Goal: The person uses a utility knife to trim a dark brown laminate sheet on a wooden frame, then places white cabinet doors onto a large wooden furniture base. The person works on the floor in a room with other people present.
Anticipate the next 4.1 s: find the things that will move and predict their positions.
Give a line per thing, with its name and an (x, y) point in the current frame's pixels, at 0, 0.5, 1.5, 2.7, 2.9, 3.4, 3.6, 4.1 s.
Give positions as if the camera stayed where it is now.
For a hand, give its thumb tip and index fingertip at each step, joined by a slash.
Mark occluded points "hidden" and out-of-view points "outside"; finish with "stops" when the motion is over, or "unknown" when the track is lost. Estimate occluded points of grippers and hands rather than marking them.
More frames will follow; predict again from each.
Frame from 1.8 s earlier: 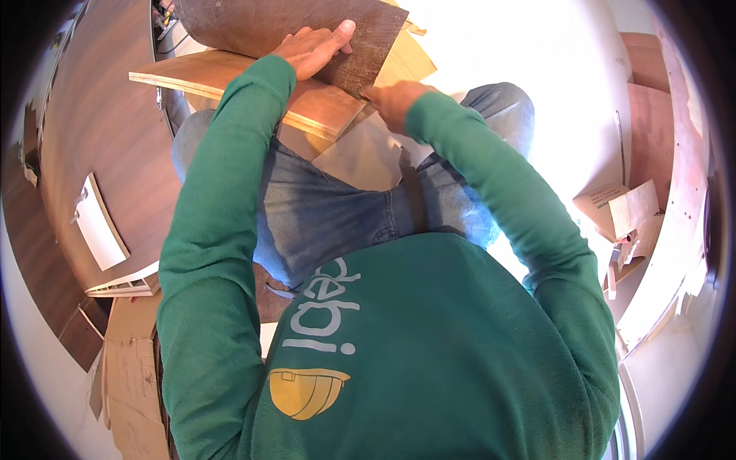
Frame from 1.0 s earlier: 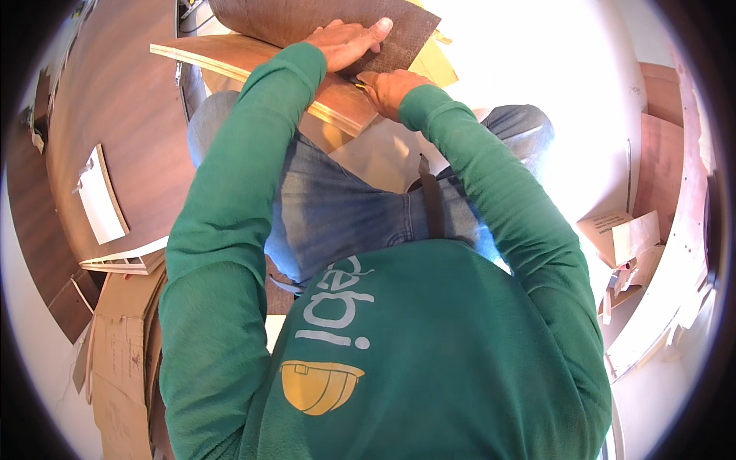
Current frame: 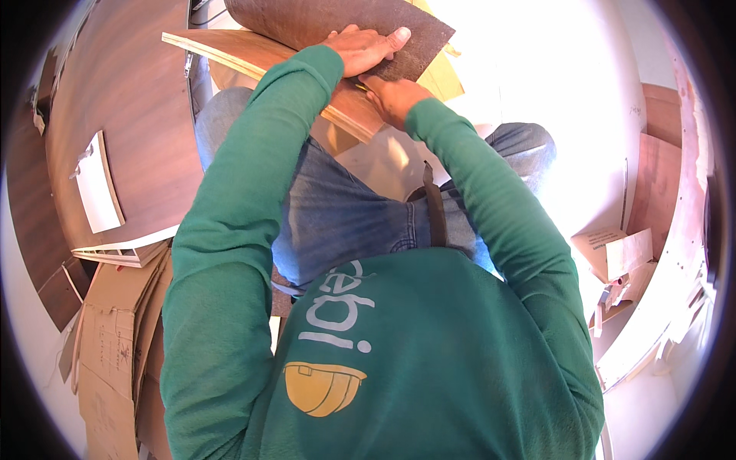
black and yellow utility knife: (362, 85) (428, 132) (441, 143) (402, 109) (370, 88) (423, 126) (386, 92) hidden
brown and white laminate sheet: (340, 23) (343, 22) (345, 25) (343, 24) (346, 21) (341, 25) (322, 12) (312, 6)
left hand: (407, 37)/(385, 58) (407, 46)/(390, 54) (413, 47)/(393, 51) (413, 42)/(392, 50) (412, 41)/(389, 52) (412, 42)/(391, 51) (417, 53)/(391, 57) (424, 60)/(393, 58)
right hand: (373, 95)/(367, 81) (440, 139)/(431, 128) (452, 147)/(447, 135) (421, 124)/(411, 103) (379, 94)/(373, 80) (435, 130)/(431, 118) (400, 100)/(397, 87) (352, 85)/(354, 77)

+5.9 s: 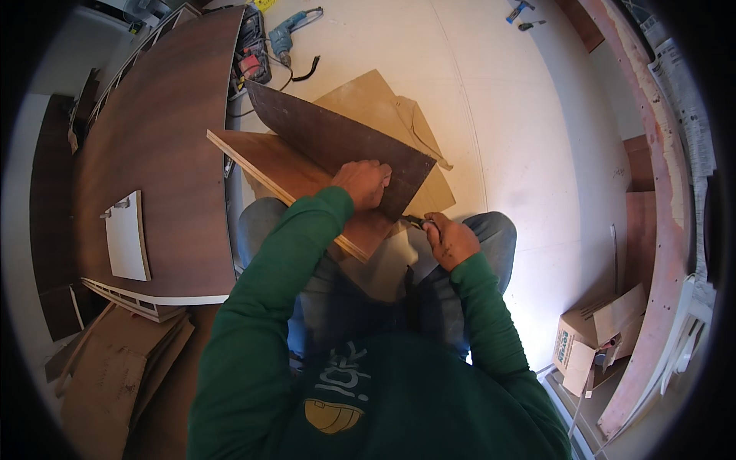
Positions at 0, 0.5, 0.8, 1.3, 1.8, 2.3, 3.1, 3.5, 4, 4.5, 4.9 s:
black and yellow utility knife: (419, 222) (403, 234) (372, 210) (404, 230) (391, 223) (422, 241) (411, 235) (374, 205) (335, 175) (368, 203) (402, 233)
brown and white laminate sheet: (342, 144) (349, 144) (349, 140) (348, 141) (354, 136) (357, 141) (359, 143) (339, 133) (333, 127) (346, 129) (362, 141)
left hand: (378, 187)/(382, 180) (365, 201)/(388, 183) (360, 197)/(388, 183) (358, 196)/(393, 183) (370, 194)/(398, 178) (366, 196)/(399, 178) (388, 184)/(393, 173) (412, 187)/(403, 178) (413, 181)/(403, 180) (414, 183)/(407, 181) (405, 170)/(392, 178)
right hand: (427, 228)/(428, 221) (408, 248)/(412, 230) (379, 224)/(379, 208) (421, 244)/(413, 230) (402, 238)/(397, 219) (437, 258)/(433, 240) (422, 244)/(420, 230) (379, 214)/(376, 200) (340, 191)/(345, 167) (402, 230)/(399, 212) (411, 245)/(409, 227)

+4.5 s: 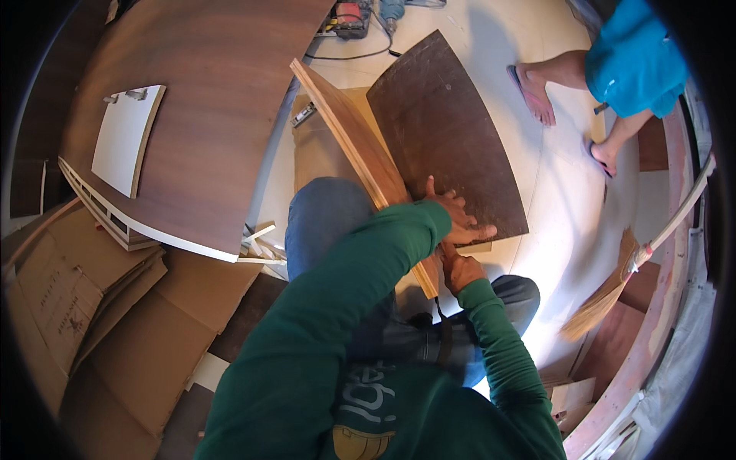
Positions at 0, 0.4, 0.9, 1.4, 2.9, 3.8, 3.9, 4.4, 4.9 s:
black and yellow utility knife: (430, 223) (455, 270) (422, 204) (447, 257) (460, 264) (457, 264) (442, 244) (464, 280) (445, 248)
brown and white laminate sheet: (445, 140) (461, 167) (494, 198) (486, 195) (472, 185) (473, 189) (472, 187) (475, 189) (474, 193)
left hand: (494, 234)/(472, 218) (488, 215)/(455, 206) (492, 207)/(468, 210) (491, 211)/(469, 211) (478, 225)/(457, 207) (486, 227)/(459, 205) stops
right hand: (443, 259)/(444, 239) (459, 285)/(462, 266) (420, 230)/(420, 215) (454, 278)/(453, 258) (468, 282)/(470, 264) (462, 283)/(471, 281) (453, 262)/(460, 260) (469, 294)/(479, 291) (450, 263)/(458, 260)

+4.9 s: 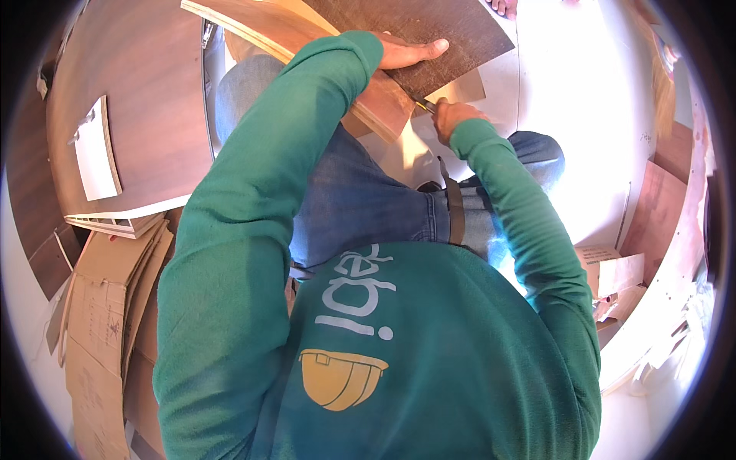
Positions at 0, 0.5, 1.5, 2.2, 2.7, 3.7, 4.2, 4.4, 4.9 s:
black and yellow utility knife: (425, 105) (421, 104) (455, 133) (479, 90) (474, 64) (463, 54) (478, 57) (473, 55) (449, 33)
brown and white laminate sheet: (414, 23) (412, 17) (414, 15) (380, 3) (380, 3) (382, 7) (384, 6) outside outside
plywood cabinet door with hinges: (297, 40) (297, 40) (297, 40) (297, 40) (311, 41) (298, 54) (297, 56) (293, 58) (298, 49)
left hand: (450, 54)/(424, 51) (456, 54)/(436, 49) (456, 54)/(432, 37) outside (293, 19)/(264, 26) (288, 41)/(237, 49) (280, 51)/(232, 55) (272, 48)/(231, 47) (271, 42)/(251, 20)
right hand: (437, 119)/(447, 116) (436, 120)/(447, 117) (458, 133)/(471, 137) (484, 116)/(488, 93) (468, 78)/(475, 60) (450, 57)/(467, 68) (455, 53)/(472, 59) (455, 46)/(469, 46) (433, 27)/(442, 24)

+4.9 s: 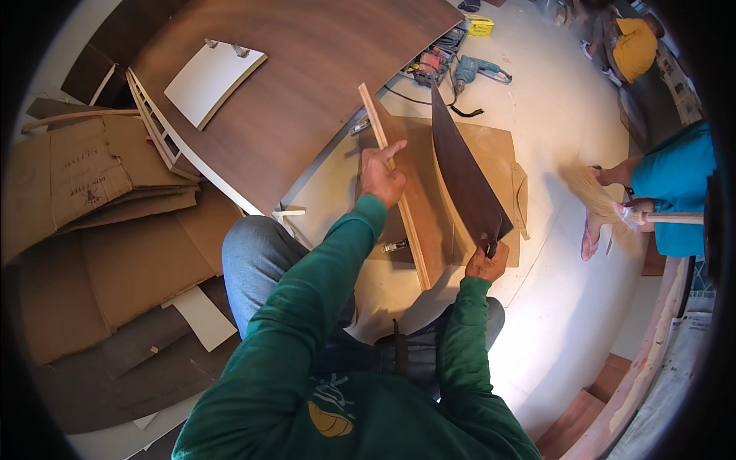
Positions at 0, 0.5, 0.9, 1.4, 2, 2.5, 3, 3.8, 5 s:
black and yellow utility knife: (491, 247) (467, 191) (449, 178) (452, 179) (468, 174) (421, 157) (408, 154) stops
brown and white laminate sheet: (466, 178) (465, 99) (443, 89) (423, 108) outside (217, 67) (190, 285) (259, 387) (213, 327)
plywood cabinet door with hinges: (408, 193) (415, 164) (414, 147) (415, 171) (426, 172) (406, 181) stops
left hand: (396, 172)/(400, 146) (432, 134)/(425, 142) (419, 96)/(423, 117) (423, 83)/(420, 86) (280, 40)/(292, 42) (217, 134)/(215, 143) (190, 338)/(176, 336) (209, 401)/(212, 409) (165, 336)/(172, 346)
right hand: (485, 238)/(491, 239) (463, 183)/(470, 180) (439, 184)/(447, 167) (448, 183)/(458, 161) (448, 173)/(467, 169) (408, 169)/(418, 140) (397, 168)/(402, 139) stops

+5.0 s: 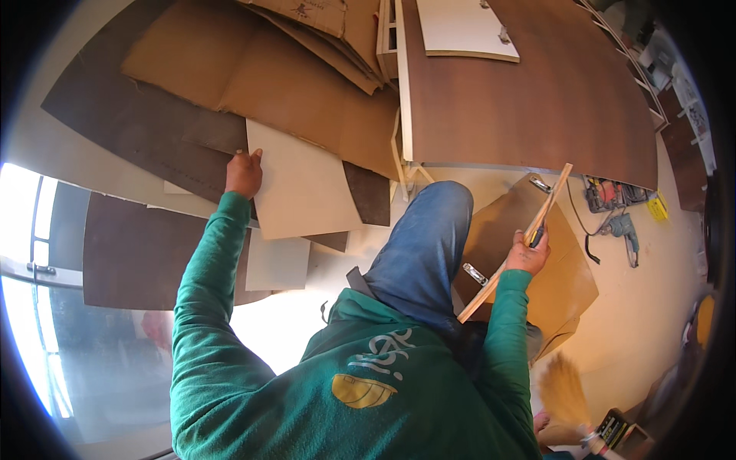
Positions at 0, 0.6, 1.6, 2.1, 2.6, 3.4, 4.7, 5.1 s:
black and yellow utility knife: (537, 235) (543, 244) (527, 237) (538, 252) (549, 276) (545, 256) (548, 275) (534, 275)
brown and white laminate sheet: (299, 184) (328, 205) (334, 187) (346, 190) stops
plywood cabinet door with hinges: (515, 247) (517, 252) (519, 242) (524, 258) (525, 263) (522, 251) (523, 260) (513, 258)
left hand: (258, 152)/(253, 163) (299, 173)/(285, 179) (301, 143)/(296, 148) (336, 146)/(331, 147) (430, 217)/(416, 218) (383, 126)/(551, 157) (444, 230)/(440, 230) (434, 213)/(424, 217)
right hand: (521, 234)/(545, 223) (525, 239)/(548, 230) (514, 234)/(538, 228) (525, 252)/(545, 248) (535, 268)/(553, 267) (532, 266)/(552, 269) (536, 264)/(540, 277) (525, 265)/(531, 272)

